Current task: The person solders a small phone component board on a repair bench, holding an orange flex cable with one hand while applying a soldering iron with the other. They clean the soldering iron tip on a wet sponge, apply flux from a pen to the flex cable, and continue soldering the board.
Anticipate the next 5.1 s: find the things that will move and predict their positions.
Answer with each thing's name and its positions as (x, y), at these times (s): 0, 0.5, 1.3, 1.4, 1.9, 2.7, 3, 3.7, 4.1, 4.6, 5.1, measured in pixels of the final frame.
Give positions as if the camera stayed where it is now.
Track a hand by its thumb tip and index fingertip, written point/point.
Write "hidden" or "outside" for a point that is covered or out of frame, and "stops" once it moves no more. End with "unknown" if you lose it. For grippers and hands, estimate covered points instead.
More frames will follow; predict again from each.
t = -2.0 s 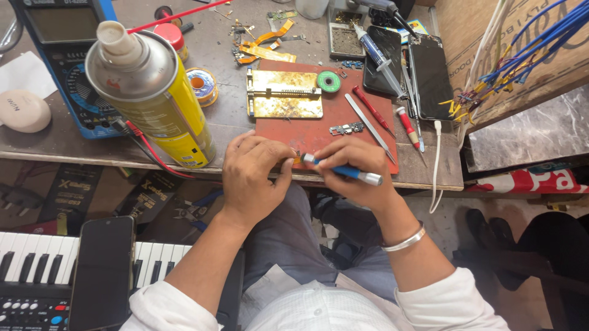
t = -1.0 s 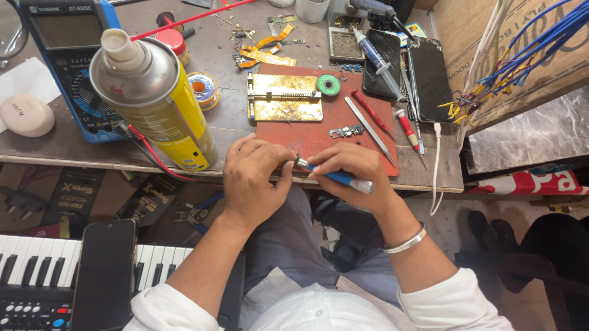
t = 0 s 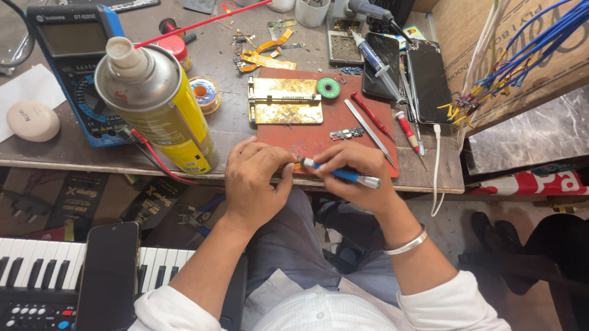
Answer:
blue double-ended cleaning brush: (341, 173) (344, 172) (345, 172) (344, 175) (337, 174) (334, 175) (336, 171) (341, 176) (341, 172) (343, 170) (355, 171)
right hand: (326, 173)/(326, 166) (328, 176)/(329, 170) (327, 175)/(329, 169) (327, 176)/(329, 170) (322, 178)/(320, 169) (317, 173)/(317, 164) (319, 173)/(318, 164) (324, 178)/(327, 171) (321, 175)/(327, 171) (325, 175)/(330, 169) (332, 174)/(343, 171)

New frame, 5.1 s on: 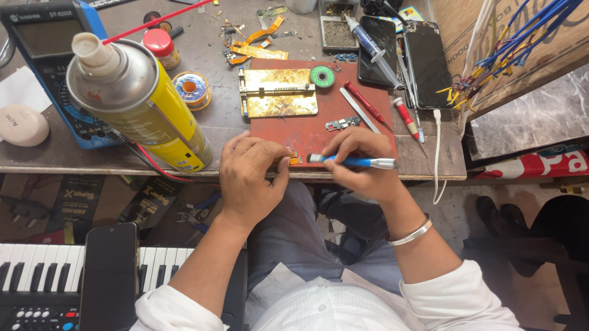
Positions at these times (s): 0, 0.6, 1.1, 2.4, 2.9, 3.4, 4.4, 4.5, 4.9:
blue double-ended cleaning brush: (352, 161) (355, 159) (356, 161) (356, 164) (355, 169) (355, 176) stops
orange flex cable: (294, 161) (294, 161) (294, 162) (284, 155) (269, 148) (272, 153) (292, 169) stops
left hand: (285, 158)/(286, 154) (284, 163)/(283, 160) (284, 161)/(283, 158) (299, 172)/(294, 163) (299, 172)/(292, 165) (297, 169)/(291, 158) stops

